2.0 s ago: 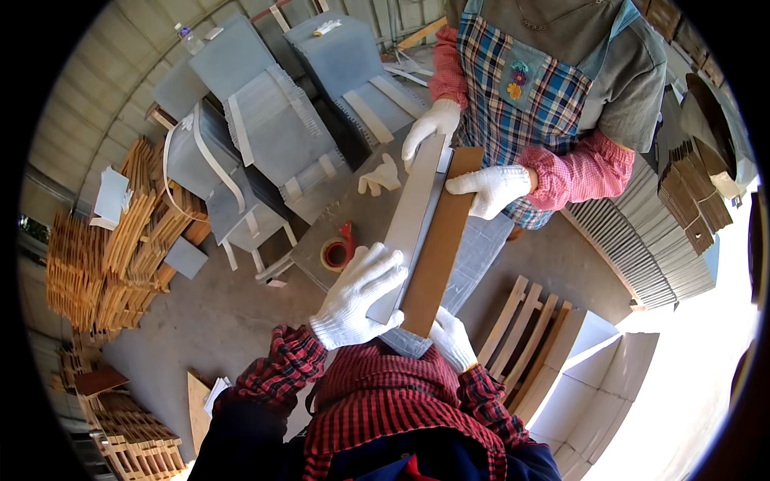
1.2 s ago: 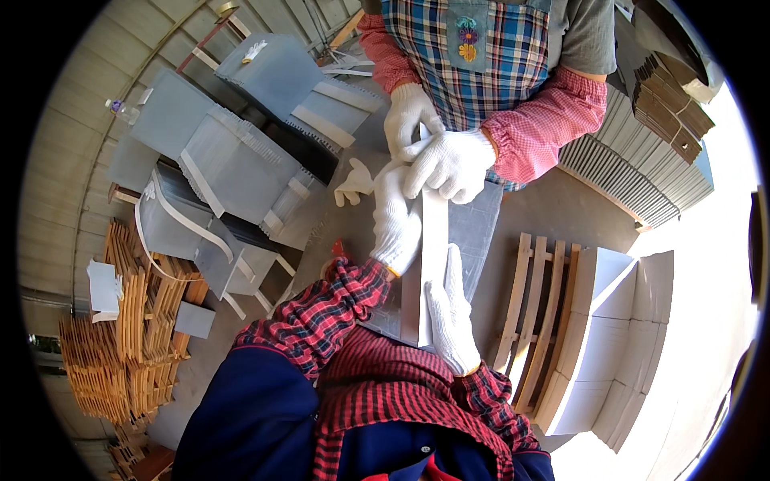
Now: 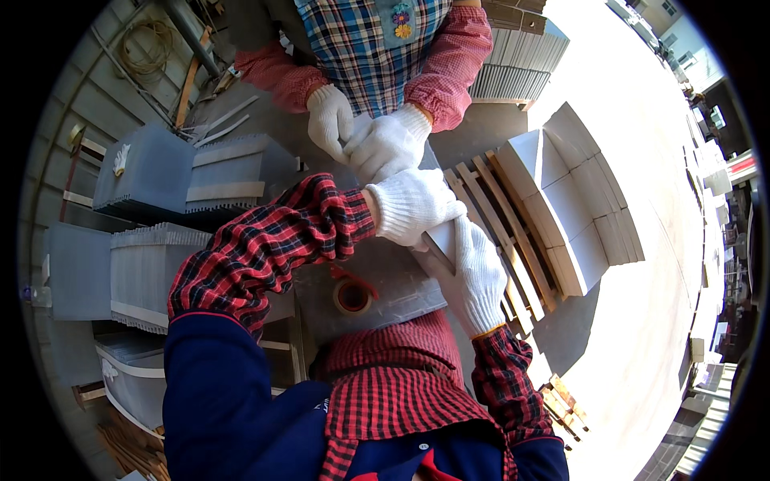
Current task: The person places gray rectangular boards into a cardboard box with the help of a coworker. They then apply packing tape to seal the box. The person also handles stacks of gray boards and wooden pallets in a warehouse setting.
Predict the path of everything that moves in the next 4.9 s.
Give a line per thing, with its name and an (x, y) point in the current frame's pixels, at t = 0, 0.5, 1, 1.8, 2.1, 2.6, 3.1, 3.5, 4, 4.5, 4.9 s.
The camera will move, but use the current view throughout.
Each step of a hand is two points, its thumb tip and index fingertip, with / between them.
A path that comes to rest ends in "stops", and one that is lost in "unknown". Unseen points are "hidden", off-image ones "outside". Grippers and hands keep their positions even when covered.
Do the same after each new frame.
white cardboard box: (415, 204) (420, 206) (405, 203) (392, 188) (410, 187) (397, 185) (379, 181) stops
red packing tape dispenser: (354, 293) (354, 293) (354, 293) (411, 345) (424, 386) (379, 310) (364, 267) (348, 253) (376, 189) (363, 181) (364, 193)
left hand: (423, 239)/(454, 213) (423, 237)/(444, 214) (440, 253)/(470, 237) (444, 249)/(458, 235) (456, 255)/(482, 224) (427, 255)/(445, 248) (394, 187)/(427, 234) (372, 189)/(387, 218) (334, 99)/(332, 111) (360, 139)/(367, 138) (348, 159)/(340, 121)
right hand: (437, 258)/(463, 215) (440, 276)/(494, 237) (435, 277)/(476, 253) (415, 349)/(413, 331) (443, 389)/(448, 357) (439, 329)/(469, 288) (444, 315)/(459, 269) (432, 316)/(454, 272) (456, 250)/(463, 202) (434, 237)/(446, 194) (454, 251)/(447, 198)

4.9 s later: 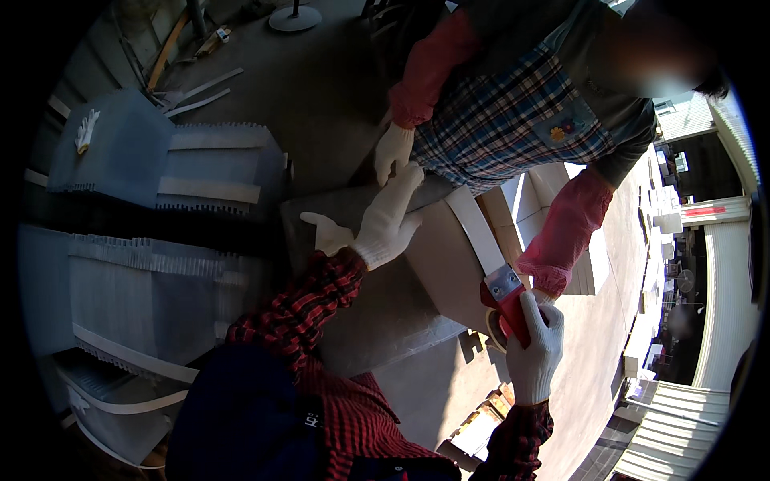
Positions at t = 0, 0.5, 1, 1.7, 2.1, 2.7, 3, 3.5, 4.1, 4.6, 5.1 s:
white cardboard box: (457, 259) (457, 259) (468, 273) (475, 274) (475, 268) (461, 260) (471, 268) (435, 234) (455, 234) (452, 240) (472, 234)
red packing tape dispenser: (507, 308) (526, 335) (553, 391) (529, 379) (459, 396) (438, 367) (424, 346) stops
left hand: (418, 219)/(422, 182) (407, 250)/(434, 223) (466, 289)/(508, 276) (510, 333)/(526, 301) (507, 318)/(522, 317) (486, 313)/(495, 320) (493, 310)/(491, 309) (444, 289)/(408, 268) (405, 282)/(396, 278) (403, 289)/(382, 291) (427, 296)/(412, 294)
right hand: (518, 327)/(528, 295) (518, 330)/(531, 300) (531, 393)/(543, 375) (507, 380)/(514, 359) (452, 392)/(453, 379) (384, 330)/(386, 314) (524, 302)/(538, 276) (481, 294)/(510, 242) (513, 244)/(506, 214) (506, 250)/(483, 228) (511, 251)/(488, 236)

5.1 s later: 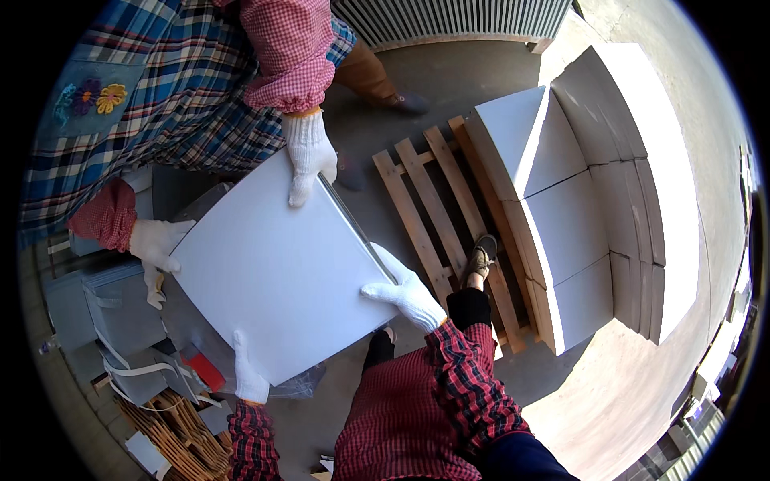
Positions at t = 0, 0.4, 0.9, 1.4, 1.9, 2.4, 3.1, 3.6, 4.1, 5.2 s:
white cardboard box: (283, 265) (396, 221) (473, 163) (465, 160) (483, 148) (494, 142) (506, 138) stops
left hand: (233, 331)/(254, 318) (336, 293)/(351, 285) (428, 202)/(436, 209) (418, 189)/(415, 197) (430, 164)/(428, 166) (441, 154)/(439, 159) (393, 232)/(377, 230) (431, 244)/(431, 233) (307, 435)/(312, 434) (297, 409)/(301, 402)
right hand: (363, 291)/(372, 249) (483, 243)/(487, 212) (540, 171)/(544, 158) (500, 244)/(491, 239) (487, 223)/(460, 207) (507, 228)/(476, 203) (500, 262)/(487, 265) (506, 300)/(507, 296) (374, 296)/(377, 284) (247, 377)/(245, 370)

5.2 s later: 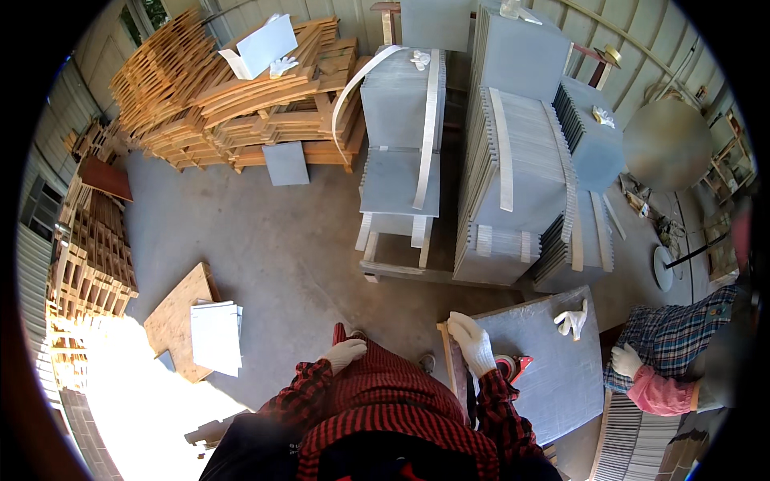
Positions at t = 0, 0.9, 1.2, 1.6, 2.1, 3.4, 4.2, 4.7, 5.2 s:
gray square board: (401, 183) (401, 183) (401, 183) (403, 177) (396, 177) (537, 436) (549, 417) (551, 410) (548, 410)
left hand: (362, 345)/(367, 346) (358, 235)/(359, 242) (357, 227)/(350, 229) (361, 211)/(349, 218) (357, 191)/(348, 202) (501, 406)/(489, 391) (525, 407)/(519, 382) (511, 405)/(514, 395) (476, 357)/(472, 354)
right hand: (454, 327)/(454, 317) (435, 262)/(435, 264) (468, 228)/(467, 235) (426, 201)/(439, 214) (433, 201)/(432, 223) outside/(513, 477) (534, 460)/(528, 453) (531, 448)/(529, 454) (487, 391)/(498, 394)

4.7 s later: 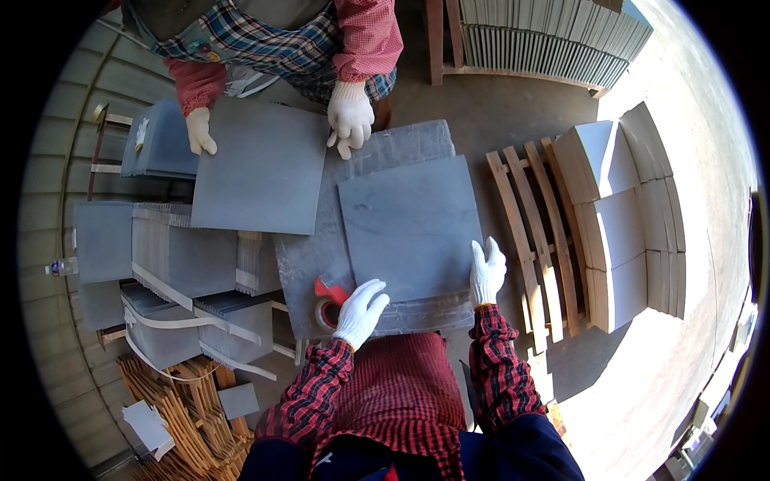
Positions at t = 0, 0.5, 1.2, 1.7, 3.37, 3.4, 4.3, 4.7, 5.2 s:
red packing tape dispenser: (330, 307) (330, 307) (305, 318) stops
left hand: (383, 299)/(377, 286) (325, 334)/(328, 329) (297, 346)/(301, 340) (335, 313)/(337, 302) (419, 184)/(408, 164) (419, 183)/(409, 164) (456, 277)/(451, 244) (401, 351)/(403, 339) (328, 344)/(333, 335)
right hand: (473, 245)/(489, 238) (362, 325)/(377, 301) (318, 320)/(331, 303) (355, 306)/(370, 282) (460, 180)/(456, 169) (460, 179)/(456, 168) (499, 346)/(500, 340) (480, 350)/(477, 342) (474, 333)/(474, 329)

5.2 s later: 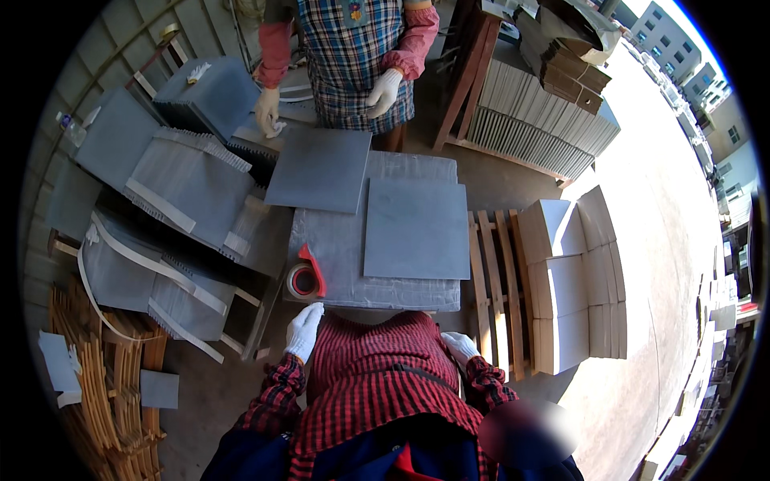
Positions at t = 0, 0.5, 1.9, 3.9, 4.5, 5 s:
loose white work glove: (93, 232) (93, 232) (93, 232) hidden (144, 259) (365, 227)
left hand: (316, 310)/(320, 306) (317, 348)/(318, 350) (308, 385)/(309, 388) (104, 244)/(101, 234) (125, 278)/(127, 265) (349, 296)/(351, 271)
right hand: (442, 338)/(440, 338) (435, 343)/(433, 340) (341, 248)/(343, 248) (159, 222)/(161, 196) (154, 231)/(161, 223) (369, 235)/(396, 220)

